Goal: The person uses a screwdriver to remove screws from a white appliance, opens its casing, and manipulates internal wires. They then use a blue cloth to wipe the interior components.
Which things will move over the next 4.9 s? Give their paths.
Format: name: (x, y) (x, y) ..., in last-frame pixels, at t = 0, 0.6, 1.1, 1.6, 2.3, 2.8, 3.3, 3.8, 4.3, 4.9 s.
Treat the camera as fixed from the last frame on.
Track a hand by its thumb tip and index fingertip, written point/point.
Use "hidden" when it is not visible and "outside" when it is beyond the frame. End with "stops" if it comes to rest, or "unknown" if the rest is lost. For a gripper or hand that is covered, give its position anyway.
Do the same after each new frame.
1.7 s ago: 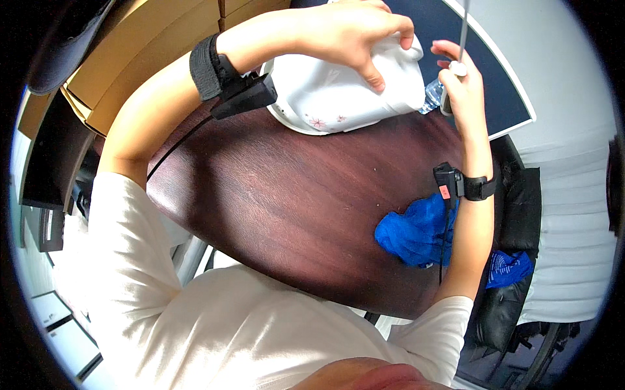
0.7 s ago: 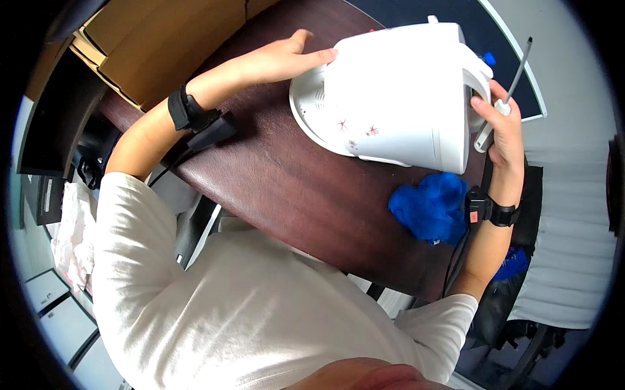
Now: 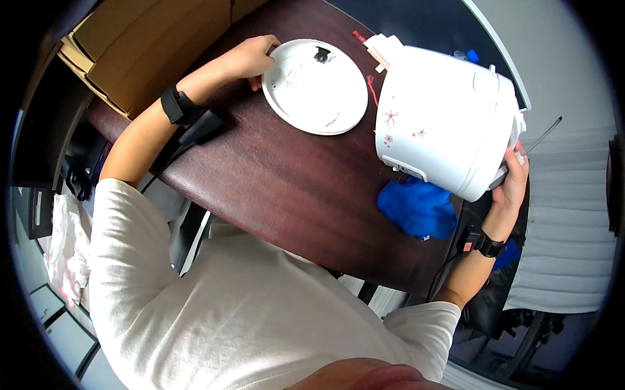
white rice cooker body: (447, 119) (439, 118) (437, 113) (433, 112) (430, 107) (424, 117) (424, 117) (424, 117) (422, 86) (430, 107)
round white base cover: (314, 87) (289, 70) (285, 64) (292, 57) (307, 58) (309, 58) (301, 67) (295, 67) (296, 60) (293, 57)
gray-handled screwdriver: (519, 159) (508, 134) (504, 118) (497, 107) (468, 138) (450, 201) (452, 219) (467, 209) (436, 105) (472, 154)
blue cloth: (418, 208) (418, 208) (418, 208) (418, 208) (418, 208) (414, 204) (408, 219) (406, 224) stops
left hand: (271, 65)/(278, 51) (243, 45)/(249, 33) (238, 42)/(243, 33) (245, 38)/(244, 25) (275, 51)/(270, 27) (292, 79)/(291, 60) (286, 70)/(283, 57) (268, 57)/(267, 36) (253, 37)/(247, 23) (251, 36)/(248, 32)
right hand: (503, 142)/(500, 128) (485, 142)/(479, 127) (476, 138)/(469, 127) (467, 124)/(463, 119) (463, 126)/(464, 119) (442, 204)/(435, 189) (443, 228)/(437, 211) (458, 199)/(458, 193) (422, 96)/(466, 85) (461, 151)/(477, 127)

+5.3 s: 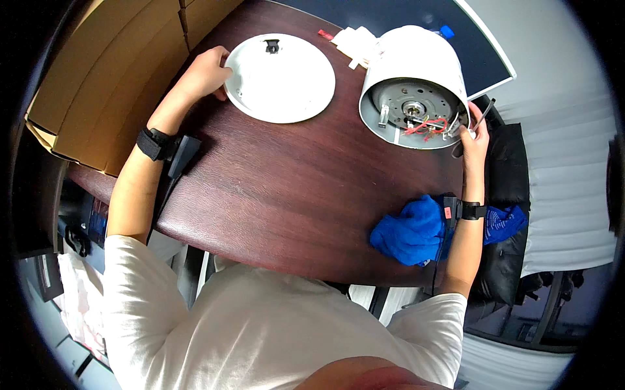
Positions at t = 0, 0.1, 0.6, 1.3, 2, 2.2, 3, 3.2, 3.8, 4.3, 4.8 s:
white rice cooker body: (414, 86) (414, 85) (408, 76) (400, 87) (408, 83) (408, 82) (410, 89) (413, 98) stops
round white base cover: (279, 78) (284, 82) (293, 98) (278, 95) (289, 74) stops
gray-handled screwdriver: (473, 132) (472, 130) (471, 117) (458, 129) (457, 116) (460, 118) (451, 187) (435, 185) (425, 178) stops
left hand: (228, 70)/(230, 59) (232, 74)/(235, 63) (244, 86)/(245, 72) (236, 80)/(232, 74) (432, 81)/(457, 50) (430, 81)/(450, 57) (428, 66)/(450, 56) (429, 76)/(445, 60) (436, 77)/(454, 67) stops
right hand: (460, 127)/(469, 103) (461, 124)/(468, 101) (457, 106)/(465, 87) (454, 116)/(455, 104) (455, 107)/(451, 100) (459, 108)/(451, 101) (445, 192)/(447, 172) (431, 188)/(431, 172) (429, 176)/(419, 162) (444, 175)/(421, 163) (433, 172)/(419, 172)

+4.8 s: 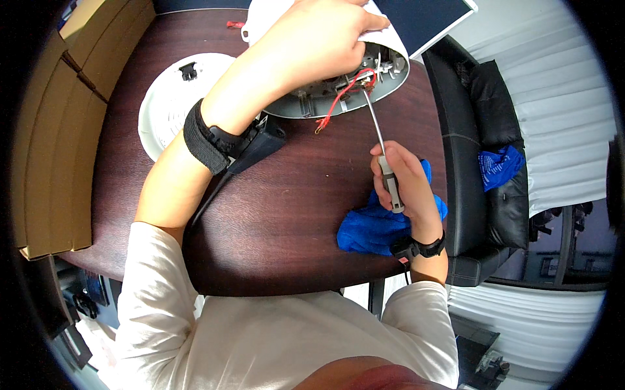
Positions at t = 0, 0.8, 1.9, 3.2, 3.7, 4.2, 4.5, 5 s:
white rice cooker body: (338, 63) (340, 64) (340, 70) (334, 65) (331, 65) (328, 65) (329, 64) (326, 58)
gray-handled screwdriver: (384, 157) (378, 149) (371, 155) (404, 144) (398, 121) (395, 117) stops
right hand: (389, 149)/(373, 153) (379, 150)/(368, 144) (377, 146)/(361, 155) (398, 144)/(405, 145) (401, 125)/(413, 139) (400, 121)/(408, 138) (400, 119)/(405, 137) (401, 120)/(411, 138)

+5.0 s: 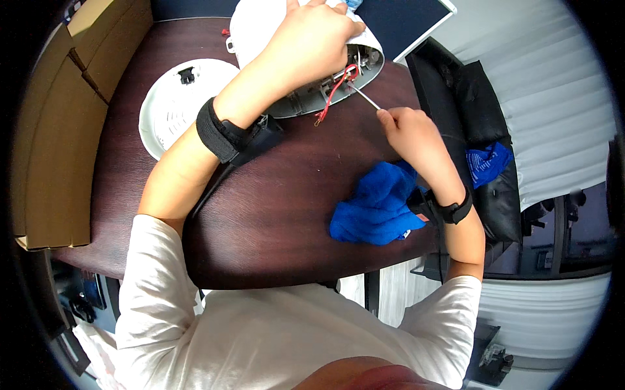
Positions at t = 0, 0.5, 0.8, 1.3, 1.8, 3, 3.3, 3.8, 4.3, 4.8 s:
gray-handled screwdriver: (378, 108) (376, 101) (384, 131) (361, 137) (361, 133) (363, 131) (364, 131) (364, 132) (364, 132) (366, 127)
right hand: (382, 111)/(392, 128) (379, 105)/(393, 122) (381, 125)/(376, 137) (363, 128)/(355, 140) (361, 123)/(356, 140) (362, 120)/(361, 140) (363, 120)/(361, 141) (363, 121)/(361, 141) (362, 121)/(361, 142) (365, 116)/(368, 140)

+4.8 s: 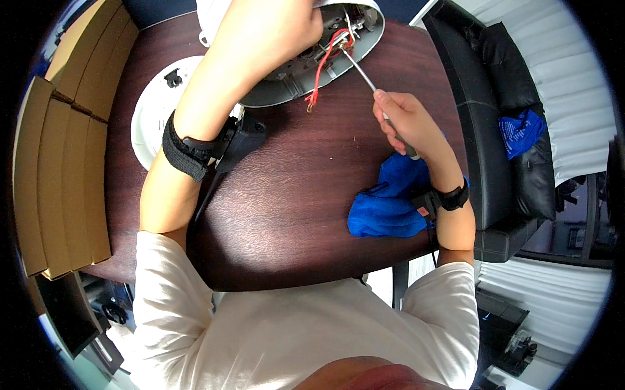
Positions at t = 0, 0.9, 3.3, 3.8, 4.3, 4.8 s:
gray-handled screwdriver: (382, 105) (398, 95) (375, 115) (375, 114) (386, 98) (378, 110)
right hand: (379, 92)/(386, 121) (390, 87)/(401, 102) (375, 98)/(371, 124) (375, 97)/(371, 123) (379, 93)/(389, 107) (378, 94)/(373, 121)

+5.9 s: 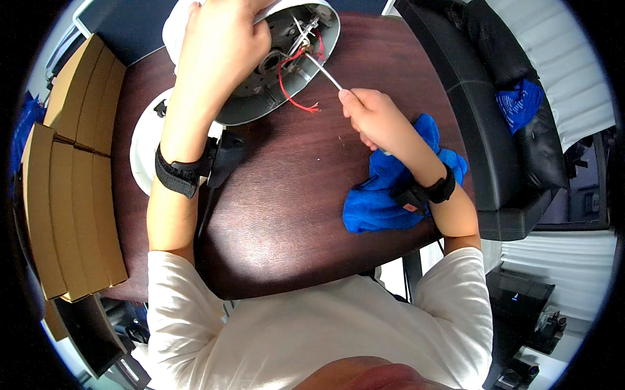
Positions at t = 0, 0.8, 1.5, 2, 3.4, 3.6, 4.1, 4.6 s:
gray-handled screwdriver: (341, 91) (348, 107) (347, 109) (348, 109) (368, 92) (355, 110) (348, 107) (347, 107)
right hand: (340, 92)/(350, 117) (342, 91)/(343, 119) (341, 94)/(343, 120) (342, 94)/(344, 120) (354, 87)/(368, 104) (347, 93)/(355, 123) (343, 91)/(345, 119) (341, 92)/(343, 118)

